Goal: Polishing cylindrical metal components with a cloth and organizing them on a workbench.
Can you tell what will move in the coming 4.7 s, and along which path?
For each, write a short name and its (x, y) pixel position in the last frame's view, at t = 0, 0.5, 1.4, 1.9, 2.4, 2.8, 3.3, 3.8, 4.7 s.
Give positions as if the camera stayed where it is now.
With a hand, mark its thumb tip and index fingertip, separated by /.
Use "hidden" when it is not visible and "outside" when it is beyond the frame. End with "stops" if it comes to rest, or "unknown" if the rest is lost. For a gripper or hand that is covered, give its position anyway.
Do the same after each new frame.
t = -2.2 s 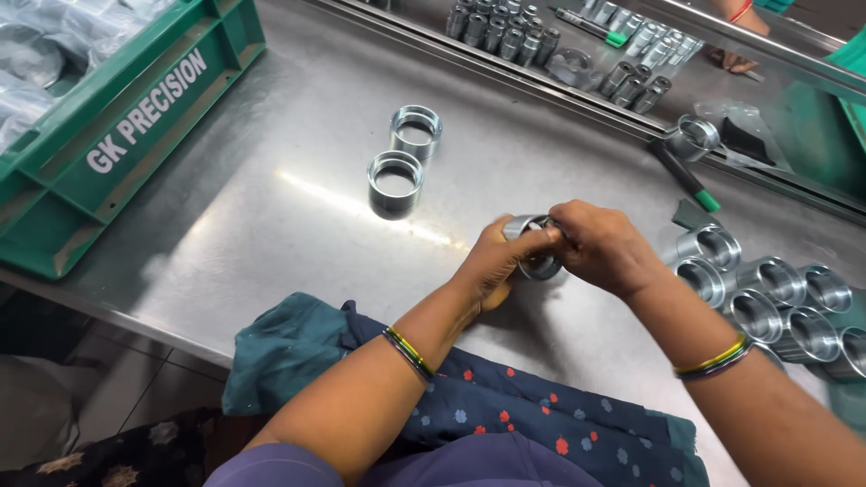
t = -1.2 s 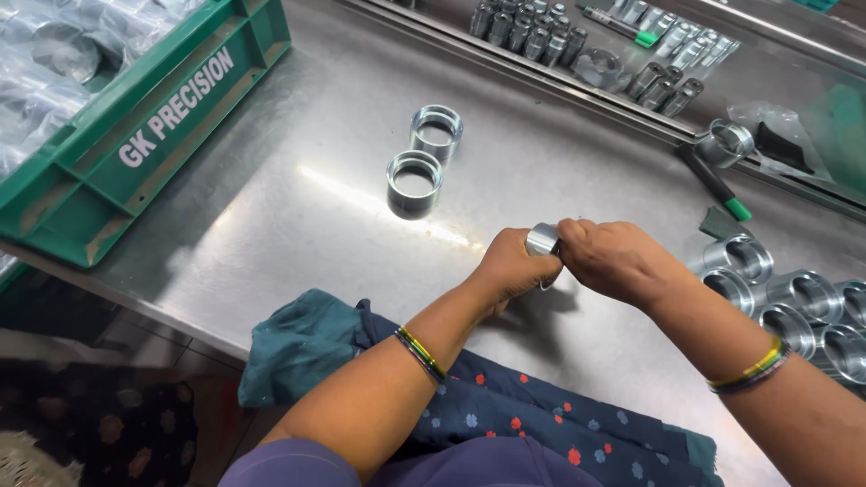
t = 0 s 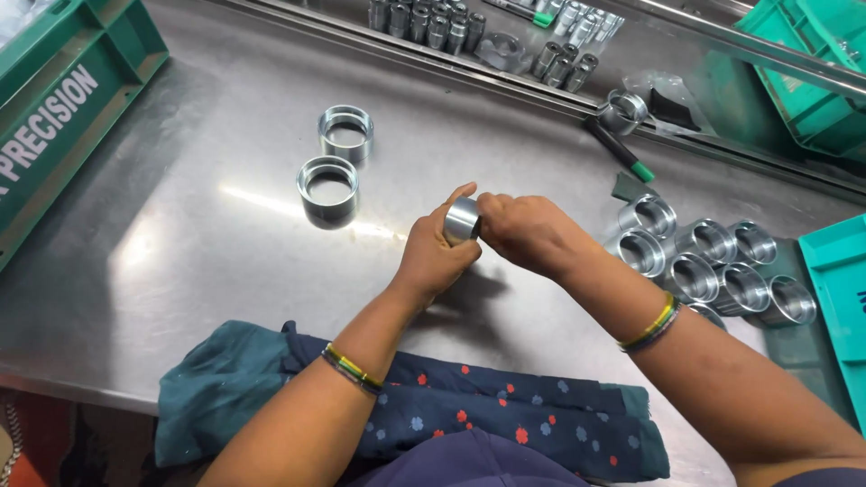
shiny metal ring: (463, 219) (458, 207) (440, 209) (465, 210) (454, 226) (482, 221) (482, 236) (516, 243) (488, 239)
off-white polishing cloth: (507, 284) (501, 281) (546, 235) (513, 214) (508, 236) (504, 250) (499, 269) (532, 290) hidden
left hand: (474, 247)/(478, 184) (467, 239)/(470, 170) (347, 179)/(422, 207) (465, 246)/(470, 207) (463, 254)/(462, 217) (485, 254)/(483, 220) (482, 259)/(488, 234) (504, 277)/(514, 238) (490, 268)/(490, 225)
right hand: (486, 221)/(493, 219) (474, 217)/(475, 232) (570, 209)/(544, 207) (521, 232)/(517, 189) (477, 228)/(456, 190) (510, 233)/(491, 208) (474, 194)/(458, 205) (513, 181)/(483, 206) (494, 224)/(492, 188)

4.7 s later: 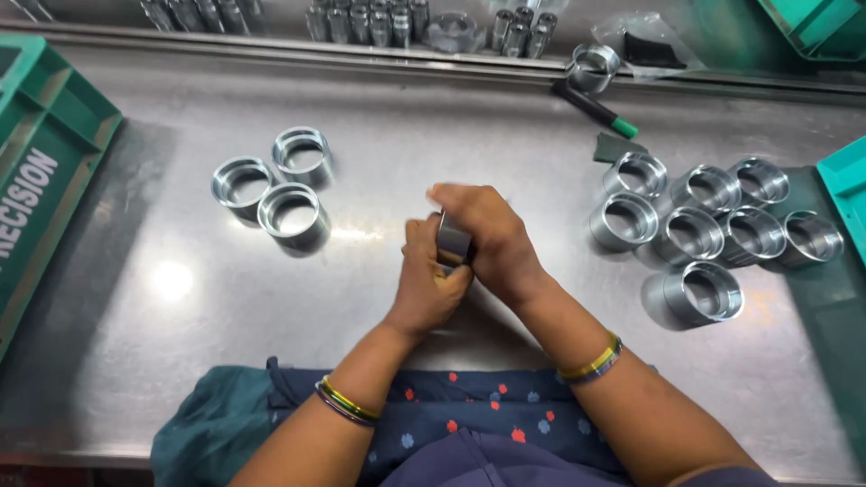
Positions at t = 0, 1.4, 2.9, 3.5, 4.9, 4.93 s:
shiny metal ring: (453, 238) (450, 231) (446, 225) (416, 220) (578, 194) (578, 194)
shiny metal ring: (291, 216) (291, 216) (291, 216) (291, 216) (330, 222) (337, 217)
off-white polishing cloth: hidden (463, 280) (469, 287) (469, 280) (496, 266) (487, 294)
left hand: (461, 267)/(453, 223) (444, 265)/(448, 225) (445, 266)/(446, 211) (371, 208)/(394, 223) (361, 232)/(344, 223) (368, 230)/(352, 221)
right hand: (453, 223)/(442, 188) (440, 232)/(417, 196) (447, 220)/(429, 196) (448, 203)/(429, 219) (492, 229)/(469, 200) (470, 248)/(444, 221)

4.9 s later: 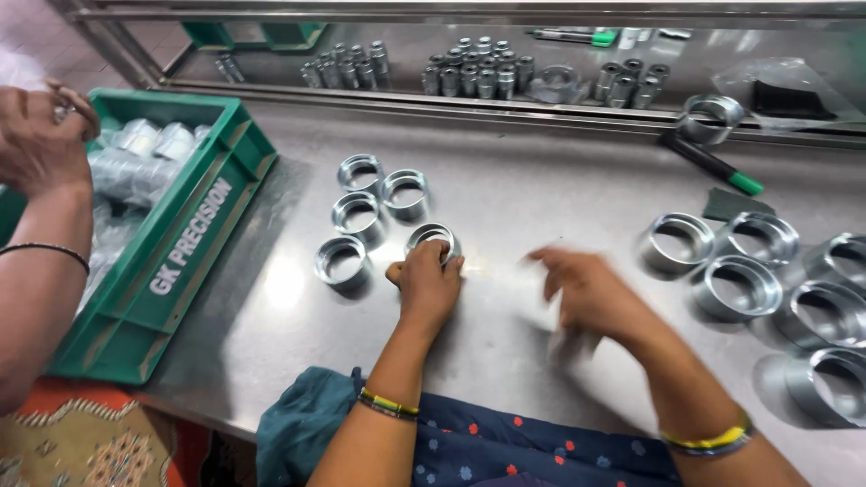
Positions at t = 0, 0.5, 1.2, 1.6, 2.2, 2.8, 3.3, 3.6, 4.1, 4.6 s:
shiny metal ring: (432, 245) (474, 230) (496, 251) (506, 175) (510, 149) stops
shiny metal ring: (405, 193) (405, 193) (405, 193) (405, 193) (432, 228) (526, 262) (496, 255) (502, 268) (513, 288) (532, 270)
off-white polishing cloth: (568, 338) (535, 335) (586, 287) (503, 198) (528, 247) (563, 320) (561, 272) hidden hidden hidden
left hand: (457, 259)/(444, 249) (483, 262)/(475, 235) (484, 253)/(486, 237) (443, 236)/(437, 233) (449, 250)/(420, 234) (495, 259)/(511, 239) (498, 264)/(507, 243) (511, 293)/(514, 255) (522, 308)/(523, 275) (527, 312)/(531, 268)
right hand: (555, 289)/(531, 259) (519, 309)/(530, 276) (553, 250)/(536, 227) (507, 203)/(500, 190) (442, 261)/(432, 252) (556, 242)/(538, 265) (570, 246)/(583, 214) (518, 290)/(494, 249) (518, 280)/(504, 239) (528, 269)/(513, 246)

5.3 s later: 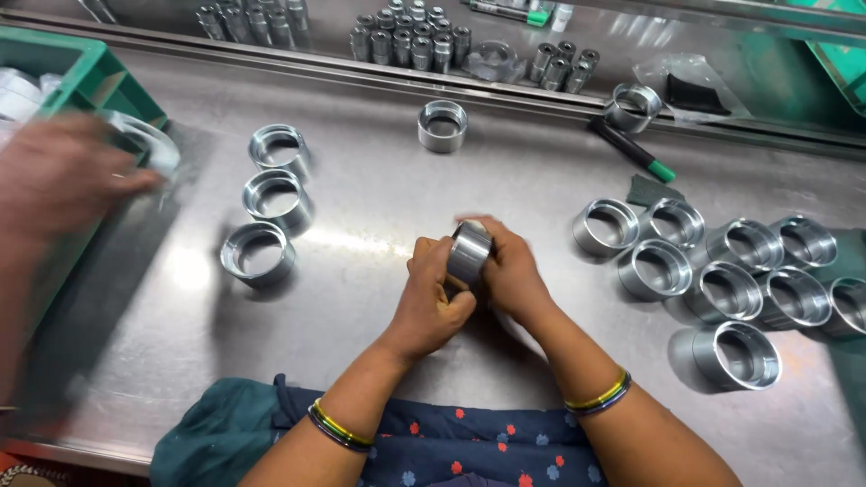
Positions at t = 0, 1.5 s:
left hand: (464, 297)/(465, 251) (465, 276)/(460, 249)
right hand: (476, 254)/(458, 221) (440, 265)/(435, 223)

